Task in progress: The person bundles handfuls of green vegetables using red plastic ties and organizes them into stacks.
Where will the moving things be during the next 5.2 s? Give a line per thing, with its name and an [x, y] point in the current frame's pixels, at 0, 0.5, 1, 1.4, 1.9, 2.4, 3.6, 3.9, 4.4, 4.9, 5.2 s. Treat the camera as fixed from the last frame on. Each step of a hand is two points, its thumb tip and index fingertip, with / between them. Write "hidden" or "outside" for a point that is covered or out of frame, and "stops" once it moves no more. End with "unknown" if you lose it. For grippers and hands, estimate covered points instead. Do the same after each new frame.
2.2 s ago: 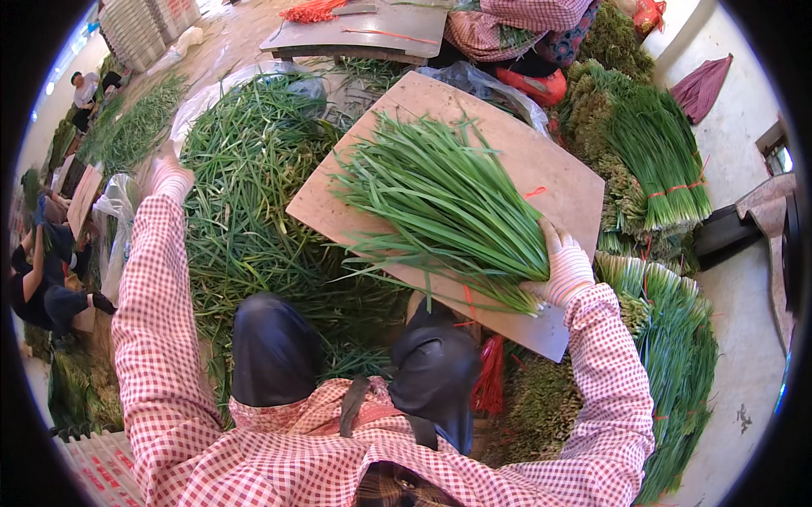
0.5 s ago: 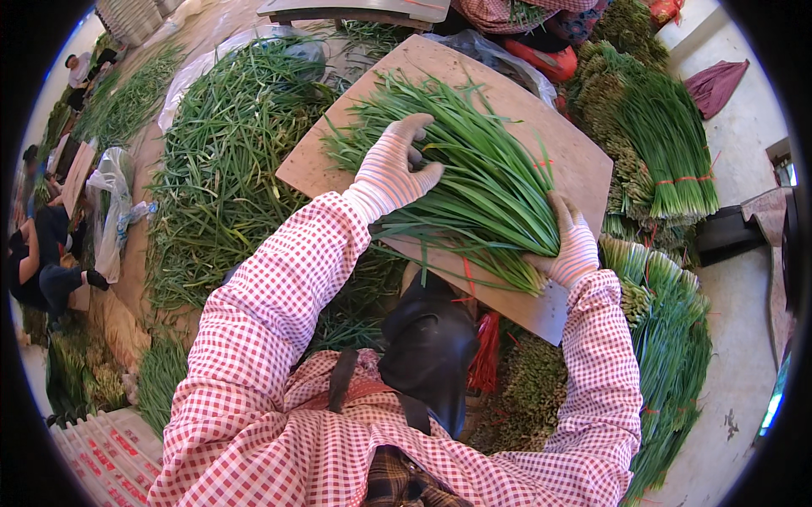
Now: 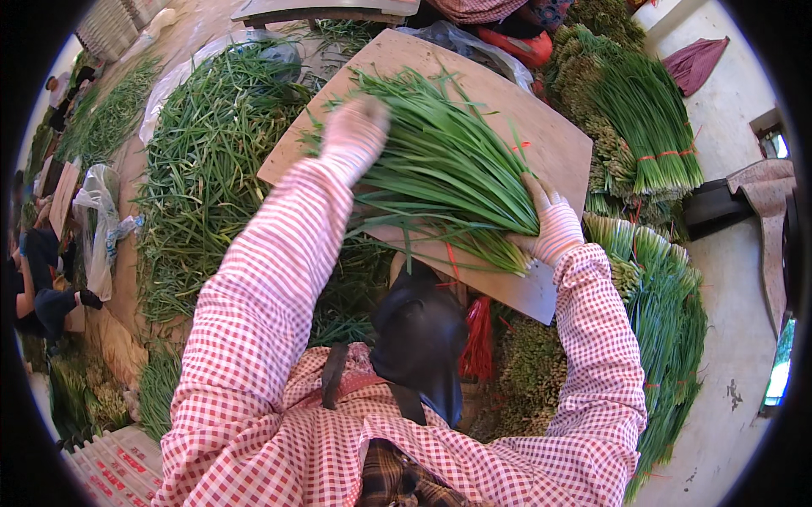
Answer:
bunch of green garlic chives: [431, 165] [440, 166] [451, 165] [451, 170] [454, 173] [449, 175] [465, 174] [444, 171] [440, 174] [430, 169] [426, 170]
left hand: [377, 110]/[373, 112] [486, 189]/[511, 120] [487, 244]/[528, 181] [484, 249]/[520, 182] [486, 252]/[519, 184] [488, 249]/[523, 184] [516, 259]/[547, 198] [500, 248]/[527, 189] [495, 250]/[528, 187] [506, 253]/[528, 191] [501, 244]/[523, 181]
right hand: [514, 240]/[526, 173] [517, 237]/[524, 171] [509, 259]/[530, 216] [582, 234]/[573, 216] [547, 215]/[547, 212] [545, 249]/[554, 230] [733, 354]/[736, 355] [594, 156]/[601, 141] [544, 214]/[544, 210] [518, 155]/[533, 173] [508, 224]/[517, 200]

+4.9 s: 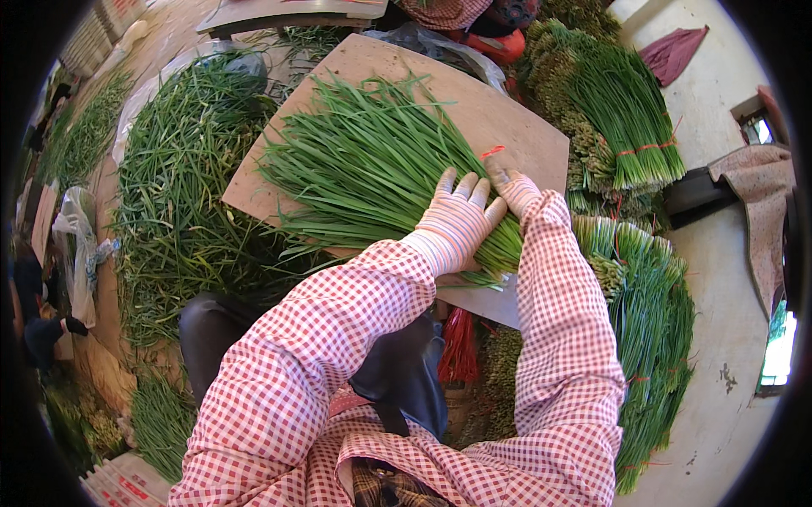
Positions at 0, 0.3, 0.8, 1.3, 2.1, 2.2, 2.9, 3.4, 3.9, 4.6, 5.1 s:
red plastic tie: [491, 152] [491, 152] [491, 152] [491, 152] [491, 152] [485, 153] [484, 201] [497, 210] [513, 207] [504, 225] [505, 223]
left hand: [479, 261]/[498, 195] [473, 252]/[492, 185] [450, 241]/[485, 179] [447, 251]/[474, 183] [448, 255]/[469, 185] [448, 254]/[468, 186] [446, 249]/[471, 192] [456, 250]/[474, 190] [444, 254]/[471, 187] [445, 246]/[482, 181] [451, 245]/[483, 180]
right hand: [486, 158]/[503, 173] [479, 233]/[487, 204] [480, 260]/[489, 195] [477, 265]/[491, 201] [504, 167]/[503, 148] [491, 164]/[489, 147] [482, 206]/[477, 197] [461, 277]/[480, 196] [457, 258]/[490, 187] [404, 291]/[394, 274] [435, 298]/[427, 281]

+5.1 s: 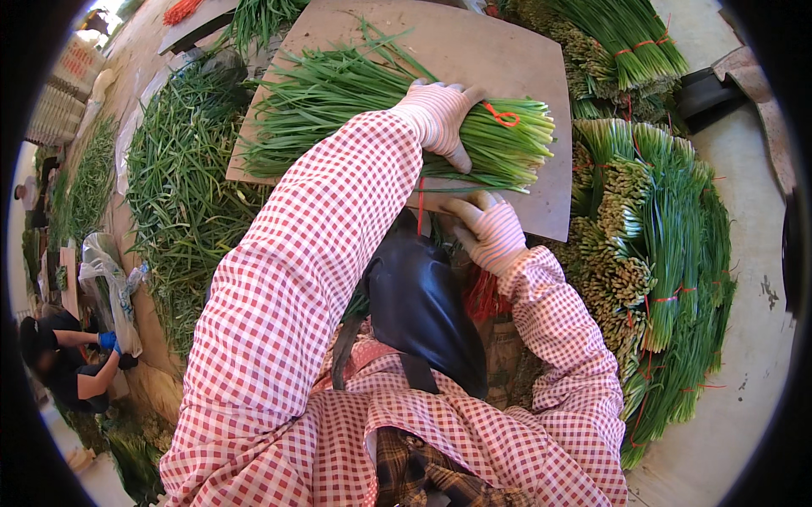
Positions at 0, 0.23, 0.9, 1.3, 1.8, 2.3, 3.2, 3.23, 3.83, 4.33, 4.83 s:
bunch of green garlic chives: [396, 120] [380, 118] [385, 118] [382, 118] [376, 120] [360, 116] [352, 129] [349, 130] [371, 119] [405, 125] [424, 151]
red plastic tie: [499, 115] [491, 114] [461, 202] [487, 147] [492, 150] [472, 139] [469, 153] [469, 154] [466, 169] [481, 161] [465, 180]
left hand: [460, 164]/[478, 95] [459, 165]/[472, 110] [459, 165]/[474, 96] [459, 170]/[474, 100] [465, 172]/[479, 102] [456, 167]/[469, 106] [464, 170]/[484, 106] [460, 170]/[478, 106] [450, 175]/[479, 117] [432, 170]/[464, 120] [474, 230]/[454, 218]
right hand: [457, 223]/[444, 207] [428, 223]/[415, 210] [459, 258]/[458, 248] [498, 120]/[509, 104] [503, 134]/[511, 100] [479, 102]/[483, 99] [503, 111]/[514, 133] [493, 122]/[503, 141] [469, 192]/[461, 190] [503, 95]/[491, 86] [466, 187]/[458, 187]

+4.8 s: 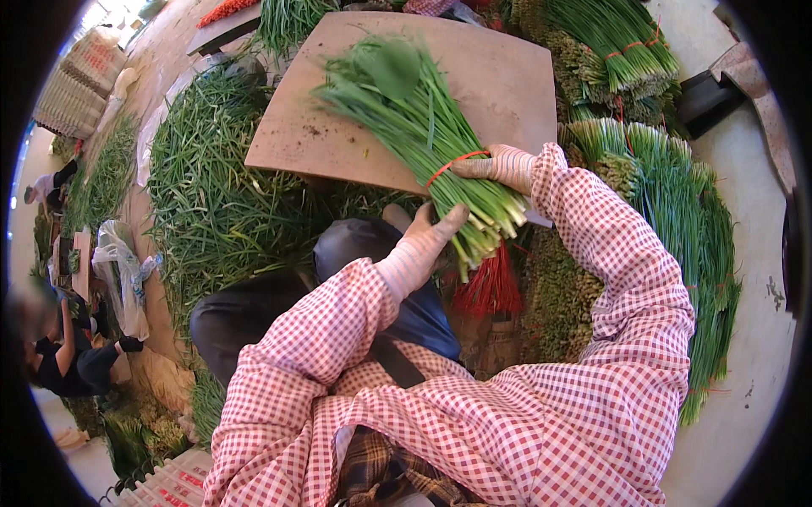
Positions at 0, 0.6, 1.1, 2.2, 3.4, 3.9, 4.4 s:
bunch of green garlic chives: [421, 139] [448, 102] [480, 36] [400, 111] [402, 112] [408, 104] [406, 102]
red plastic tie: [454, 162] [452, 175] [453, 128] [438, 118] [445, 121] [477, 67] [477, 68]
few loose chive stalks: hidden hidden hidden hidden hidden [520, 153] [507, 139]
left hand: [463, 206]/[450, 204] [458, 240]/[427, 148] [448, 103]/[453, 95] [426, 146]/[446, 84] [427, 150]/[452, 81] [450, 145]/[471, 74] [448, 142]/[471, 74]
right hand: [455, 168]/[452, 174] [458, 200]/[463, 139] [446, 146]/[453, 103] [534, 120]/[535, 105] [515, 127]/[508, 121] [503, 173]/[518, 154] [505, 146]/[514, 143]

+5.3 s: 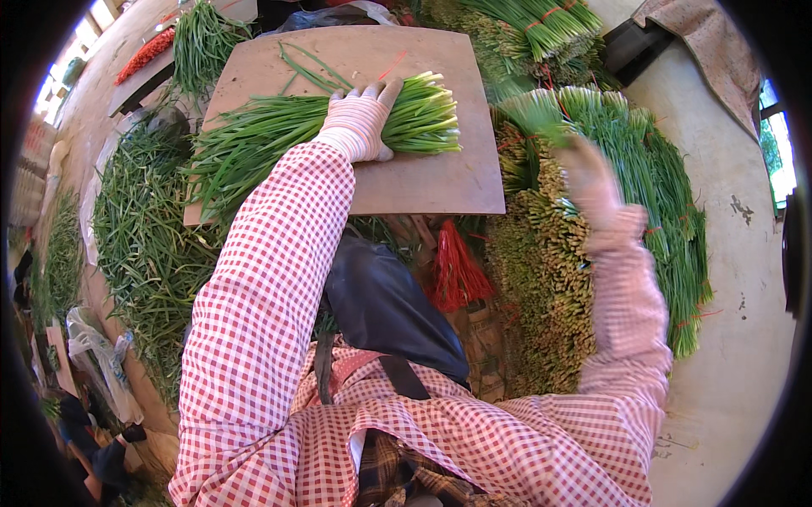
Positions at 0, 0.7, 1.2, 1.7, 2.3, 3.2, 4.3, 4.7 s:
bunch of green garlic chives: [324, 129] [324, 130] [326, 130] [322, 131] [319, 130] [321, 130] [280, 137] [313, 138]
red plastic tie: [391, 66] [395, 66] [399, 66] [391, 66] [373, 119] [383, 117] stops
few loose chive stalks: [535, 117] [584, 102] [450, 74] [537, 126] [519, 145] [436, 123] hidden hidden
left hand: [383, 153]/[393, 80] [388, 153]/[396, 78] [387, 152]/[396, 82] [388, 152]/[397, 82] [311, 179]/[309, 110] [309, 178]/[302, 118] [217, 340]/[212, 323] [336, 222]/[331, 165]
right hand: [561, 160]/[560, 144] [560, 146]/[557, 150] [450, 140]/[453, 127] [515, 158]/[510, 159] [519, 146]/[520, 156] [428, 134]/[439, 138] [299, 91]/[311, 84] [404, 127]/[415, 68]

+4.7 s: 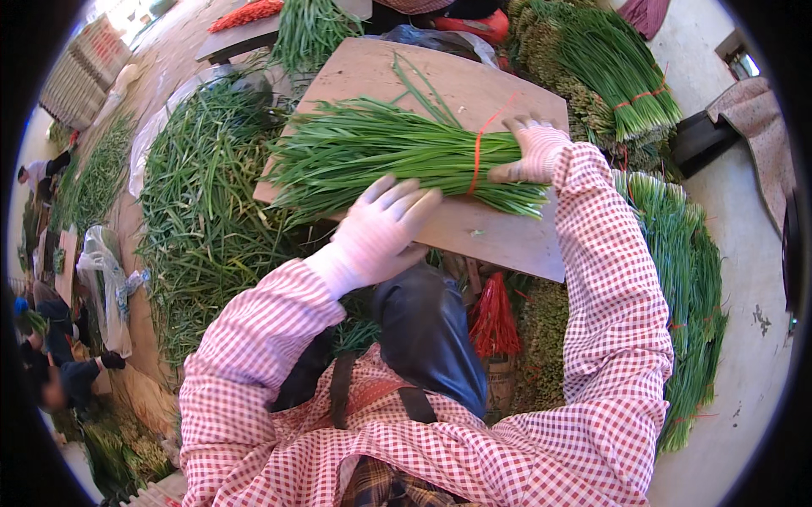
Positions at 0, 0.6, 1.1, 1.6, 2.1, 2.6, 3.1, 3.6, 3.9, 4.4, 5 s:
bunch of green garlic chives: [409, 158] [428, 146] [419, 173] [377, 181] [394, 174] [392, 170] [394, 176] [395, 176] [396, 182] [405, 187] [355, 209]
red plastic tie: [478, 158] [475, 155] [472, 177] [513, 164] [504, 182] [508, 181] [506, 171] [510, 204] [497, 203] [489, 229] [392, 291]
left hand: [416, 248]/[432, 194] [440, 183]/[477, 132] [447, 210]/[465, 151] [438, 220]/[452, 175] [462, 208]/[478, 167] [472, 226]/[489, 168] [476, 232]/[493, 157] [474, 229]/[496, 167] [474, 229]/[495, 169] [478, 232]/[502, 167] [396, 250]/[436, 187]
right hand: [499, 178]/[519, 123] [491, 223]/[512, 148] [486, 244]/[505, 175] [501, 245]/[503, 172] [521, 239]/[526, 164] [512, 238]/[522, 164] [532, 223]/[539, 176] [543, 227]/[543, 212] [543, 207]/[526, 212] [503, 251]/[494, 265] [551, 280]/[518, 269]

